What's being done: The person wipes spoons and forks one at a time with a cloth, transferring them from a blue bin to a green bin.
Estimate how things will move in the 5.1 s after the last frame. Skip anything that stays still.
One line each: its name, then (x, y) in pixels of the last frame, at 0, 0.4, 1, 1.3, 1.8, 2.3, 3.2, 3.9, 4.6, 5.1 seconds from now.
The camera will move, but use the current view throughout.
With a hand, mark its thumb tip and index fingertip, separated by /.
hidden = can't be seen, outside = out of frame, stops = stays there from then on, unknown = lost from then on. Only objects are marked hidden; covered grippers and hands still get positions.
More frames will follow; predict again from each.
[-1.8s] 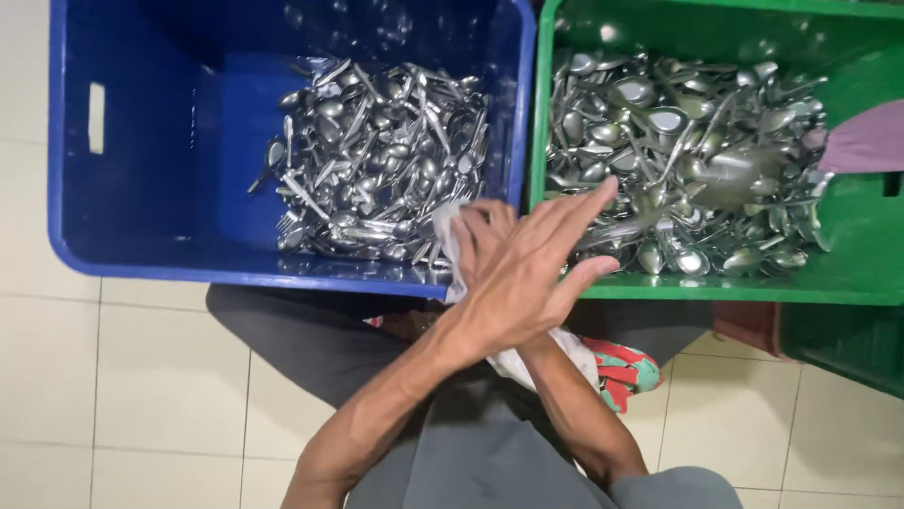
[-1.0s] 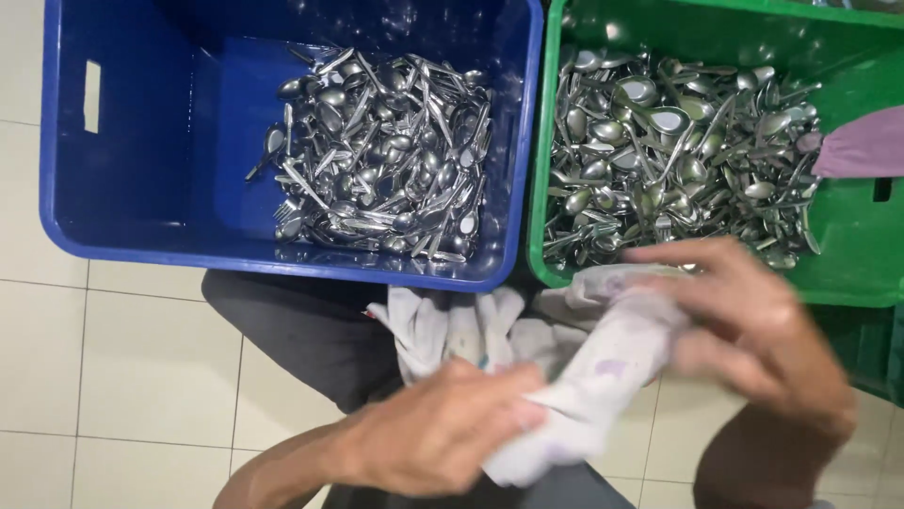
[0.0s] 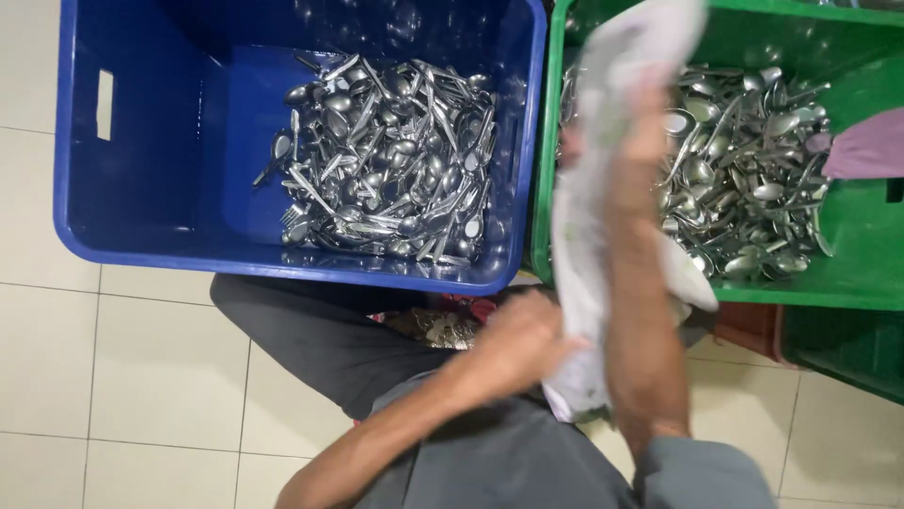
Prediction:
white patterned cloth: (600, 226) (581, 252) (586, 270) (575, 264) (570, 262) (570, 266) (568, 269) (567, 269) (564, 274) (553, 259)
steel soup spoon: hidden hidden (372, 170) (392, 176) (401, 185) (400, 184) (385, 173) (375, 194) (368, 139) (424, 186)
left hand: (583, 348)/(563, 329) (382, 181)/(363, 188) (373, 180)/(363, 173) (380, 179)/(384, 188) (390, 197)/(394, 212) (375, 197)/(380, 209) (379, 179)/(365, 186) (361, 173)/(355, 179) (374, 161)/(395, 175) (415, 200)/(425, 213)
right hand: (656, 86)/(615, 71) (522, 108)/(512, 100) (505, 127)/(506, 112) (433, 179)/(433, 159) (430, 168)/(435, 161) (462, 146)/(461, 151) (414, 173)/(412, 166) (408, 211)/(415, 215) (420, 198)/(423, 194) (425, 156)/(431, 155)

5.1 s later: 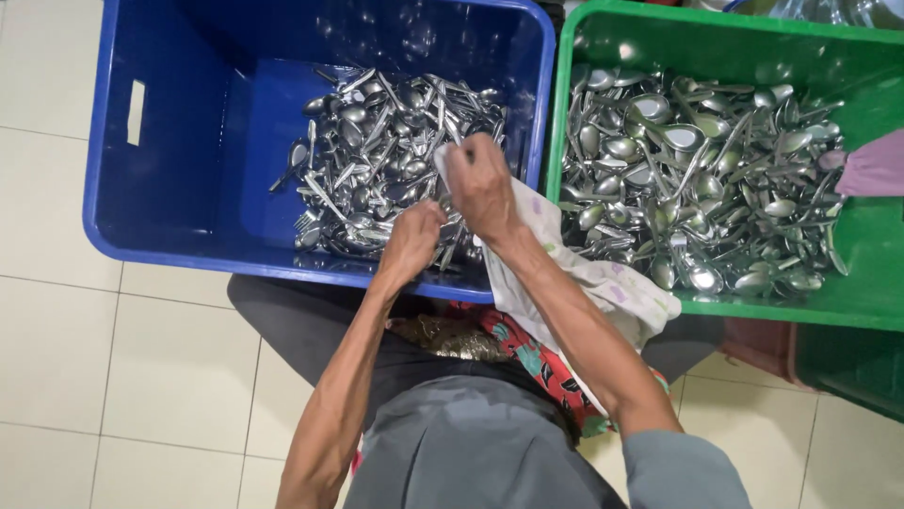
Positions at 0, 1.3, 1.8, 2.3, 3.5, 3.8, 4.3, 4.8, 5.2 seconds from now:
white patterned cloth: (565, 269) (573, 272) (569, 274) (566, 279) (563, 283) (560, 288) (569, 280) (574, 284) (581, 282)
steel soup spoon: (441, 195) (417, 196) (436, 198) (450, 205) (435, 178) (424, 190) (401, 203) (339, 168) hidden
left hand: (432, 208)/(441, 222) (413, 203)/(422, 221) (439, 214)/(439, 216) (450, 222)/(441, 226) (418, 153)/(441, 165) (402, 155)/(421, 163) (377, 167)/(391, 181) (330, 148)/(342, 161) (416, 121)/(405, 125)
right hand: (443, 166)/(449, 165) (431, 195)/(423, 182) (436, 185)/(432, 173) (454, 182)/(458, 171) (453, 186)/(452, 195) (437, 216)/(439, 216) (464, 186)/(461, 180) (441, 234)/(433, 226) (443, 240)/(441, 240)

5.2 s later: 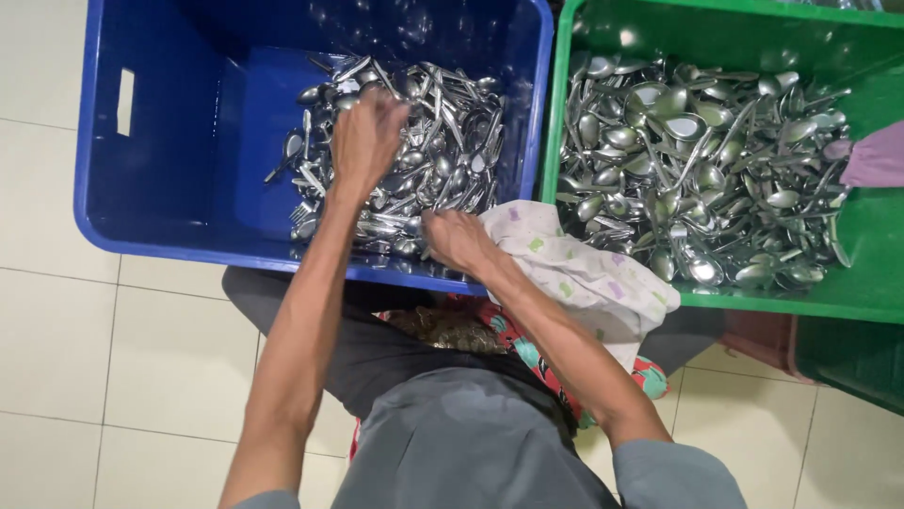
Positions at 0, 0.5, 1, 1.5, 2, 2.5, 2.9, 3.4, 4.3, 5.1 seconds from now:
white patterned cloth: (576, 276) (573, 278) (576, 273) (580, 268) (566, 271) (565, 283) (563, 279) (569, 277) (557, 266) (557, 270)
steel soup spoon: hidden hidden (396, 152) (419, 194) (383, 195) (403, 198) (392, 188) (377, 147) (426, 181) (429, 181)
left hand: (408, 109)/(397, 114) (372, 184)/(362, 180) (369, 178)/(370, 178) (410, 202)/(411, 209) (355, 187)/(359, 187) (385, 183)/(384, 185) (363, 167)/(366, 170) (380, 171)/(402, 179) (415, 205)/(430, 217) (419, 197)/(431, 212)
right hand: (436, 232)/(435, 232) (434, 235)/(426, 230) (443, 182)/(442, 168) (444, 177)/(441, 171) (445, 171)/(443, 169) (421, 209)/(422, 210) (432, 211)/(430, 209) (443, 192)/(439, 181) (439, 169)/(437, 165) (441, 156)/(445, 158)

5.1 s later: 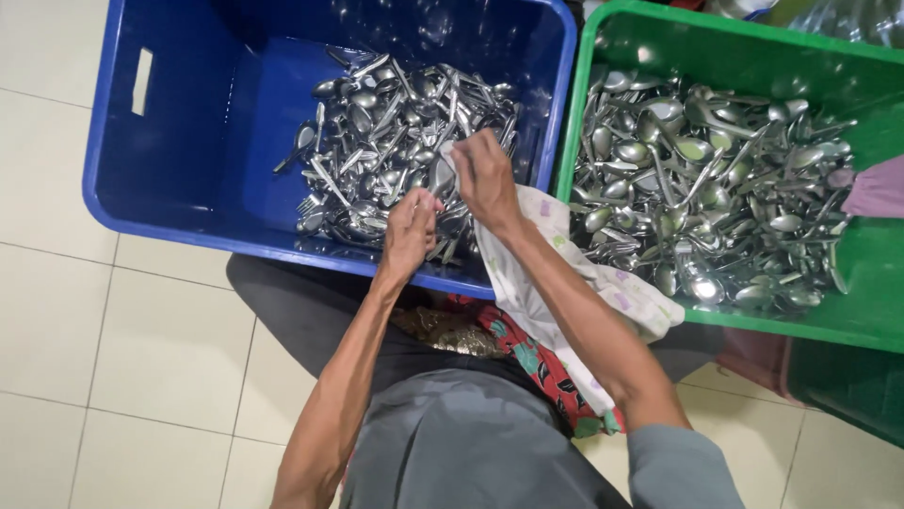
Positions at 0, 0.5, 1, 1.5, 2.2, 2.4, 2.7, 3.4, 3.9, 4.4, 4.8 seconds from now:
white patterned cloth: (562, 276) (568, 277) (565, 281) (571, 278) (568, 287) (560, 284) (563, 291) (575, 290) (571, 288) (586, 288) (579, 287)
steel soup spoon: (439, 181) (450, 187) (458, 196) (429, 193) (412, 184) (432, 160) (431, 172) (440, 174) (430, 190) (435, 219) (429, 201)
left hand: (429, 196)/(439, 212) (441, 210)/(442, 213) (472, 231)/(454, 213) (407, 149)/(437, 143) (381, 134)/(409, 141) (412, 133)/(434, 145) (412, 135)/(433, 145) (416, 149)/(473, 166) (402, 162)/(426, 163) (415, 163)/(469, 152) (371, 152)/(378, 145)
right hand: (453, 157)/(457, 159) (456, 151)/(461, 152) (454, 171)/(460, 165) (459, 169)/(451, 154) (456, 196)/(455, 206) (440, 182)/(437, 181) (442, 208)/(440, 208) (435, 184)/(438, 175) (457, 193)/(457, 186) (443, 184)/(441, 159) (429, 214)/(430, 188)

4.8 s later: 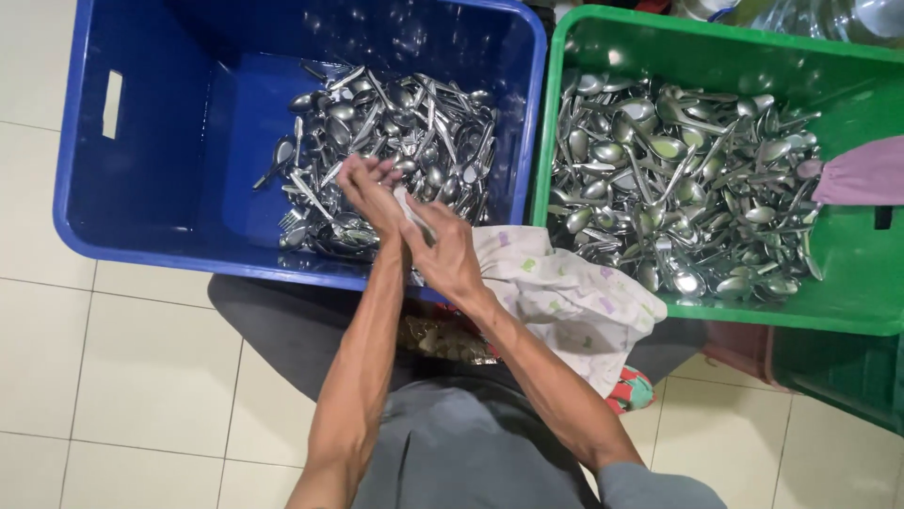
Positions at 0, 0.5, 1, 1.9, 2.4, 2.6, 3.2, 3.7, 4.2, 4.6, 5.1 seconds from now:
white patterned cloth: (562, 290) (567, 297) (528, 279) (535, 417) (526, 317) (503, 339) (539, 236) (522, 250) (530, 256) (524, 257) (519, 252)
steel soup spoon: (411, 209) (344, 185) (657, 139) stops
steel soup spoon: hidden hidden hidden hidden hidden hidden hidden hidden (354, 140) (408, 139) (410, 147)
left hand: (351, 163)/(358, 155) (331, 156)/(345, 166) (446, 142)/(479, 140) (364, 418)/(393, 408) (528, 413)/(539, 378) (573, 482)/(583, 461) (469, 239)/(457, 235) (413, 195)/(406, 190) (360, 158)/(359, 158) (383, 158)/(380, 159) (392, 161)/(391, 164)
right hand: (410, 223)/(410, 197) (436, 227)/(437, 211) (478, 230)/(456, 207) (760, 506)/(740, 440) (703, 376)/(700, 342) (666, 330)/(663, 284) (561, 109)/(535, 115) (502, 123)/(492, 118) (478, 132)/(485, 126) (406, 166)/(408, 154) (443, 119)/(443, 113)

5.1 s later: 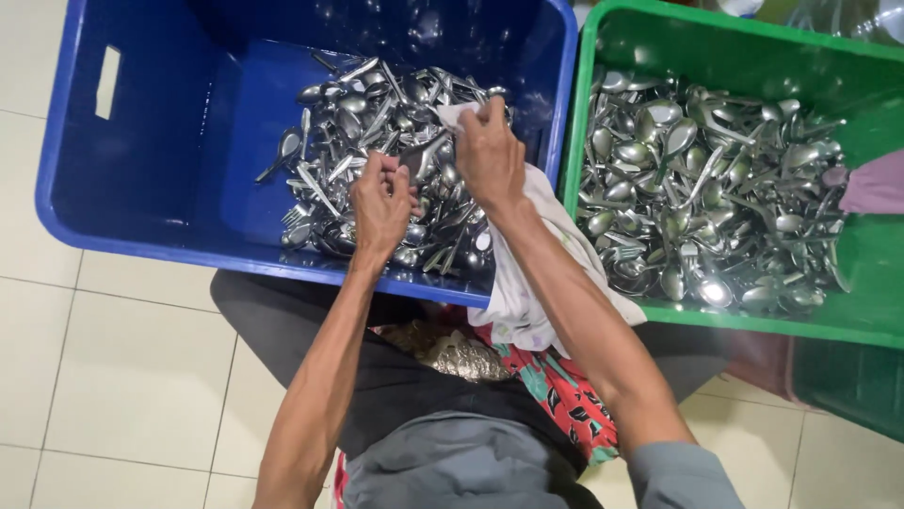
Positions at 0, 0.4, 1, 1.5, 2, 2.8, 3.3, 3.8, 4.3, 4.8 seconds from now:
white patterned cloth: (534, 262) (530, 246) (522, 248) (523, 253) (524, 259) (531, 263) (538, 267) (535, 261) (524, 255) (518, 251)
steel soup spoon: (424, 153) (424, 144) (421, 152) (449, 75) (393, 108) (439, 144) (434, 144) (448, 152) (452, 153) (453, 111)
left hand: (406, 166)/(403, 170) (392, 162)/(390, 165) (387, 160)/(385, 160) (492, 207)/(481, 212) (398, 127)/(420, 125) (426, 158)/(440, 183) (419, 156)/(434, 166) (439, 169)/(440, 171) (428, 163)/(438, 170) (504, 197)/(496, 200)
right hand: (458, 125)/(459, 119) (480, 105)/(489, 102) (464, 125)/(464, 126) (487, 107)/(481, 112) (475, 119)/(461, 120) (462, 120)/(461, 110) (441, 148)/(428, 134) (462, 121)/(460, 119) (473, 126)/(463, 131) (495, 98)/(483, 104)

